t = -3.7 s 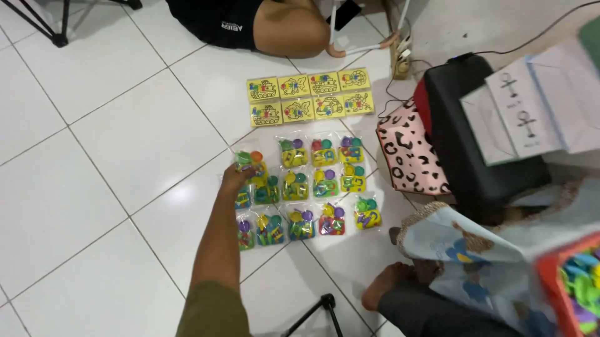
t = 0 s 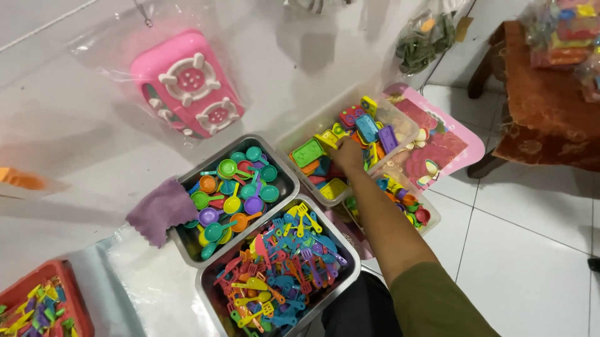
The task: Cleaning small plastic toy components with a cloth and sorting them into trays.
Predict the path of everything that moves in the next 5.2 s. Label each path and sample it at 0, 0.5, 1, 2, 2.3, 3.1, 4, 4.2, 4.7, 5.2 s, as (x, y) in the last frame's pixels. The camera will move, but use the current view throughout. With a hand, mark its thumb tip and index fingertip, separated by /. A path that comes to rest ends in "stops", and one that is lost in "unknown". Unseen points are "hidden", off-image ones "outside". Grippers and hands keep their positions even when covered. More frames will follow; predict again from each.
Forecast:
yellow toy stove with purple burners: (329, 140) (329, 129) (234, 170) outside outside outside outside outside outside outside
purple cleaning cloth: (161, 212) (161, 212) (161, 212) (161, 197) (168, 192) (129, 335) outside outside (148, 327) outside
right hand: (333, 150)/(338, 148) (341, 142)/(346, 137) (260, 183)/(267, 175) (135, 233)/(137, 226) (130, 209)/(147, 216) outside outside outside outside outside

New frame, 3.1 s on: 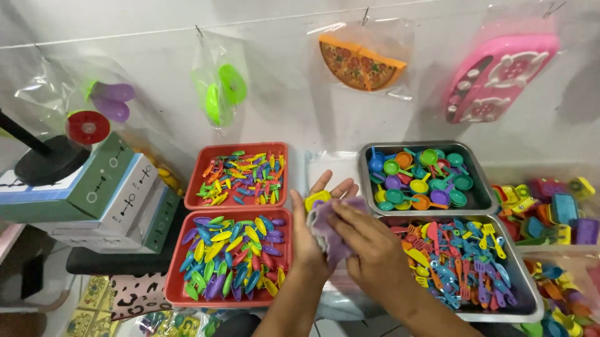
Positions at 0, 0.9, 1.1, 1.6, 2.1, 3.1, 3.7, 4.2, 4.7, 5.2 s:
yellow toy stove with purple burners: (320, 208) (306, 216) (309, 218) (325, 214) (334, 214) (306, 218) (310, 213) (303, 215) (297, 216) (307, 216)
purple cleaning cloth: (333, 229) (333, 246) (343, 245) (349, 233) (348, 248) (337, 248) (332, 253) (364, 207) (325, 266) (364, 213)
left hand: (290, 192)/(328, 172) (278, 198)/(319, 175) (273, 199)/(315, 174) (299, 201)/(338, 176) (310, 205)/(355, 193) (282, 198)/(311, 178) (275, 203)/(322, 187) (328, 207)/(355, 196) (260, 193)/(293, 180) (280, 187)/(303, 181)
right hand: (352, 248)/(332, 217) (341, 250)/(330, 229) (340, 250)/(330, 231) (352, 249)/(338, 215) (345, 263)/(332, 236) (336, 262)/(318, 228) (324, 255)/(313, 231) (348, 221)/(346, 204) (325, 268)/(304, 253) (364, 206)/(354, 199)

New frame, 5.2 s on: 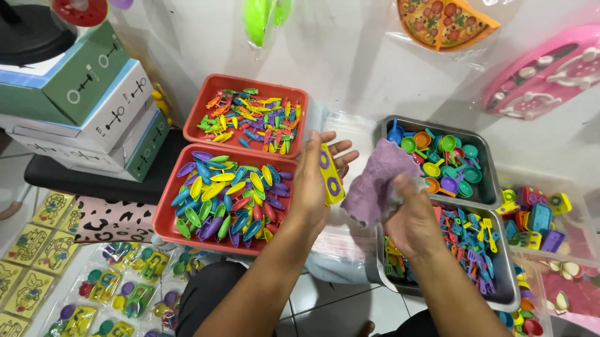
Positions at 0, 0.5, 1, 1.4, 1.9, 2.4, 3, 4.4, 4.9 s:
yellow toy stove with purple burners: (329, 174) (349, 210) (353, 196) (346, 197) (352, 189) (357, 181) (330, 175) (330, 173) (339, 168)
purple cleaning cloth: (379, 183) (372, 204) (362, 171) (358, 174) (362, 187) (370, 186) (345, 195) (345, 206) (340, 211)
left hand: (307, 133)/(331, 133) (339, 152)/(379, 159) (344, 154)/(364, 136) (331, 150)/(371, 144) (325, 147)/(366, 138) (340, 155)/(371, 201) (305, 142)/(348, 127) (313, 141)/(355, 132) (318, 148)/(375, 147)
right hand: (400, 174)/(387, 165) (363, 196)/(388, 166) (365, 207)/(363, 165) (361, 219)/(355, 163) (363, 214)/(350, 187) (373, 195)/(374, 164) (348, 217)/(347, 189) (352, 211)/(351, 183) (335, 230)/(346, 183)

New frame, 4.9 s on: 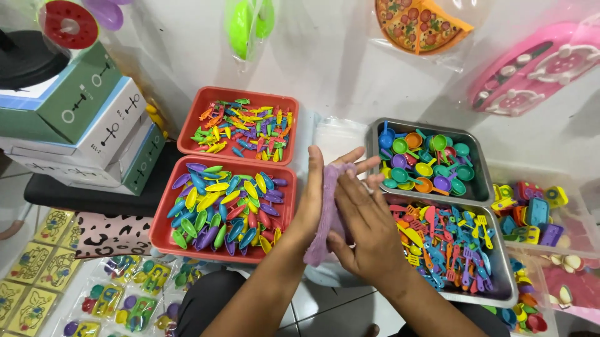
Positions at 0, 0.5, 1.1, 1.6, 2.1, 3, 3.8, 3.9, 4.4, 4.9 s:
yellow toy stove with purple burners: (326, 169) (334, 163) (352, 172) (342, 201) (343, 180) (317, 186) (348, 183) (347, 185) (358, 188) (346, 202)
purple cleaning cloth: (329, 212) (344, 207) (362, 218) (356, 177) (353, 195) (347, 213) (348, 238) (351, 238) (360, 195) (394, 202)
left hand: (305, 151)/(363, 148) (326, 169)/(337, 126) (356, 178)/(358, 136) (320, 160)/(356, 144) (333, 162)/(355, 138) (276, 154)/(318, 125) (337, 175)/(371, 143) (330, 175)/(369, 144) (338, 175)/(375, 153) (322, 154)/(372, 150)
right hand: (324, 230)/(334, 184) (354, 231)/(328, 199) (362, 196)/(343, 188) (352, 201)/(346, 180) (347, 212)/(346, 199) (342, 222)/(334, 210) (355, 207)/(346, 202) (356, 206)/(347, 199) (357, 206)/(359, 197) (414, 186)/(413, 177)

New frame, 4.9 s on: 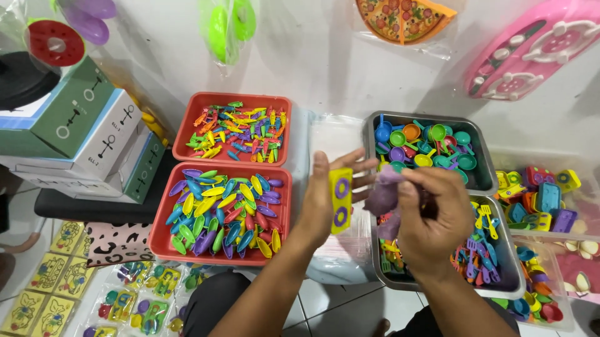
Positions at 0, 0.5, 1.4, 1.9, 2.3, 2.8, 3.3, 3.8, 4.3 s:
yellow toy stove with purple burners: (340, 200) (347, 214) (338, 197) (345, 201) (340, 194) (339, 208) (320, 190) (335, 186) hidden
purple cleaning cloth: (386, 198) (359, 187) (387, 191) (361, 192) (357, 200) (361, 199) (342, 205) (346, 218) (373, 212)
left hand: (312, 154)/(365, 147) (336, 162)/(372, 158) (315, 154)/(352, 146) (323, 157)/(366, 156) (320, 150)/(357, 146) (329, 155)/(363, 171) (299, 141)/(341, 146) (306, 157)/(354, 143) (363, 175)/(384, 201)
right hand: (405, 182)/(404, 172) (356, 190)/(352, 190) (414, 172)/(412, 164) (359, 181)/(353, 176) (351, 191)/(344, 191) (357, 190)/(351, 189) (335, 215)/(332, 215) (341, 215)/(337, 200) (373, 180)/(368, 175)

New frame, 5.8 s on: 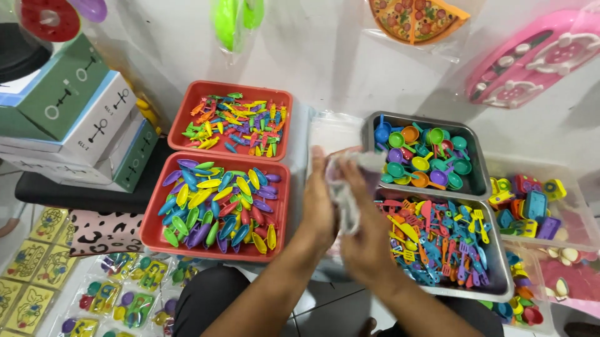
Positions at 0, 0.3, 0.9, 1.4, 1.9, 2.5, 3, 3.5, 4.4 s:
yellow toy stove with purple burners: hidden hidden (325, 187) (299, 169) (311, 165) (328, 159) (331, 157) (361, 173) (340, 185)
purple cleaning cloth: (351, 187) (349, 193) (386, 164) (317, 199) (339, 194) (350, 192) (354, 195) (395, 181) (365, 182)
left hand: (313, 155)/(354, 153) (328, 133)/(356, 155) (314, 136)/(344, 148) (272, 145)/(295, 151) (326, 153)/(330, 146) (336, 158)/(336, 149) (322, 159)/(336, 133) (343, 163)/(350, 146) (313, 147)/(354, 140)
right hand: (343, 216)/(345, 167) (337, 209)/(335, 182) (391, 172)/(394, 154) (315, 223)/(304, 199) (346, 198)/(334, 171) (350, 199)/(343, 168) (341, 205)/(341, 187) (378, 162)/(387, 192) (373, 184)/(372, 178)

